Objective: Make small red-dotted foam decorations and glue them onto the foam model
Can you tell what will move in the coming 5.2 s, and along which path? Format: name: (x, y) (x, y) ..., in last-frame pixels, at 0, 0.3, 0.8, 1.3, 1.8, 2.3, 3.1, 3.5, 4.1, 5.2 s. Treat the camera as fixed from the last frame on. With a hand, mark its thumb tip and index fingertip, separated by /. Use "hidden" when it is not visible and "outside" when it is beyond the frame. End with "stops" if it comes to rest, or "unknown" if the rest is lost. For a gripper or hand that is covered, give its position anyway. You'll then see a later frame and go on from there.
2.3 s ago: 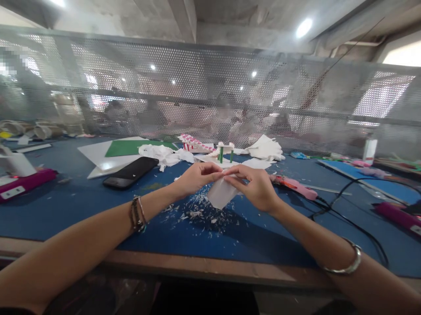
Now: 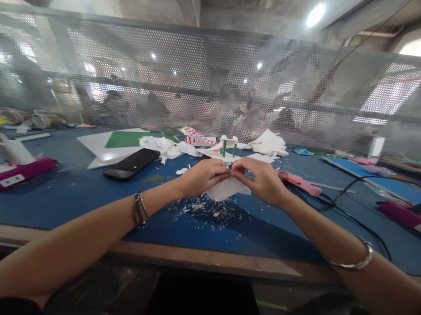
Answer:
left hand: (229, 175)/(228, 182) (229, 176)/(230, 183) (230, 173)/(231, 179) (230, 172)/(229, 174) (230, 170)/(230, 171) (228, 168)/(229, 170) (231, 169)/(230, 171) (229, 169)/(230, 171) (229, 167)/(226, 170) (226, 165)/(230, 161)
right hand: (232, 171)/(233, 177) (232, 175)/(233, 175) (232, 172)/(234, 171) (232, 171)/(234, 173) (236, 169)/(239, 174) (234, 171)/(230, 171) (235, 169)/(241, 174) (232, 170)/(233, 164) (229, 170)/(232, 172) (230, 174)/(233, 161)

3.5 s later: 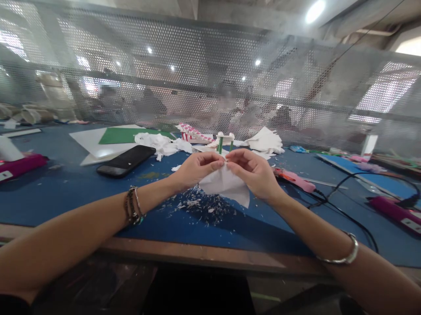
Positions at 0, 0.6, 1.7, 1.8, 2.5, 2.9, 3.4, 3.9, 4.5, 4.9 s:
left hand: (224, 165)/(225, 167) (224, 162)/(221, 166) (221, 161)/(225, 157) (221, 161)/(226, 156) (222, 163)/(227, 155) (223, 164)/(228, 152) (221, 166)/(231, 157) (225, 165)/(230, 155) (222, 162)/(228, 152) (221, 162)/(227, 149)

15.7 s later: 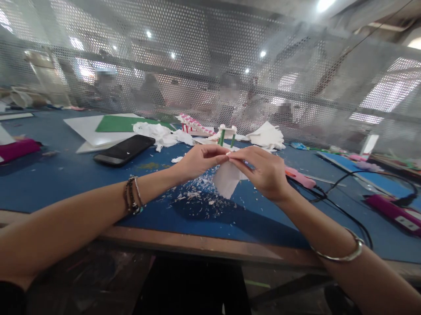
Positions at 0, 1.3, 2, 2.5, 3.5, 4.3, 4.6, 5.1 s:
white tissue sheet: (228, 178) (229, 178) (226, 181) (226, 178) (220, 172) (223, 172) (223, 172) (219, 168)
left hand: (227, 159)/(233, 158) (227, 163)/(226, 163) (225, 163)/(224, 164) (226, 163)/(227, 162) (227, 157)/(232, 157) (231, 161)/(235, 158) (229, 158)/(233, 157) (226, 153)/(223, 155)
right hand: (232, 160)/(225, 161) (231, 162)/(232, 164) (228, 166)/(225, 165) (230, 161)/(231, 163) (232, 159)/(238, 160) (233, 159)/(235, 162) (233, 159)/(233, 159) (224, 167)/(229, 150)

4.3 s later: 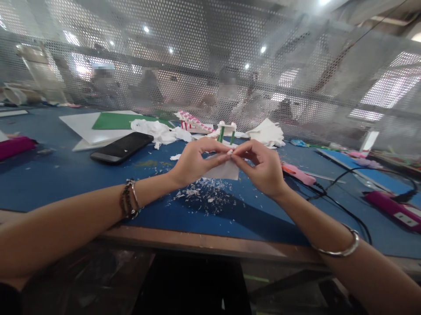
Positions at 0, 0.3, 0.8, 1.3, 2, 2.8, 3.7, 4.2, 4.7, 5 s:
white tissue sheet: (222, 169) (222, 169) (218, 165) (216, 148) (219, 159) (225, 173) stops
left hand: (230, 158)/(235, 155) (229, 155)/(232, 154) (225, 150)/(222, 152) (210, 135)/(209, 139) (217, 144)/(214, 148) (224, 155)/(228, 155) (225, 159)/(225, 161) (226, 164)/(228, 165) (224, 160)/(232, 160) (229, 159)/(235, 156)
right hand: (233, 156)/(234, 159) (232, 156)/(232, 156) (223, 164)/(229, 147) (223, 163)/(225, 163) (236, 152)/(234, 137) (230, 156)/(222, 155) (228, 162)/(224, 161) (228, 162)/(229, 165) (229, 158)/(231, 162) (232, 155)/(234, 160)

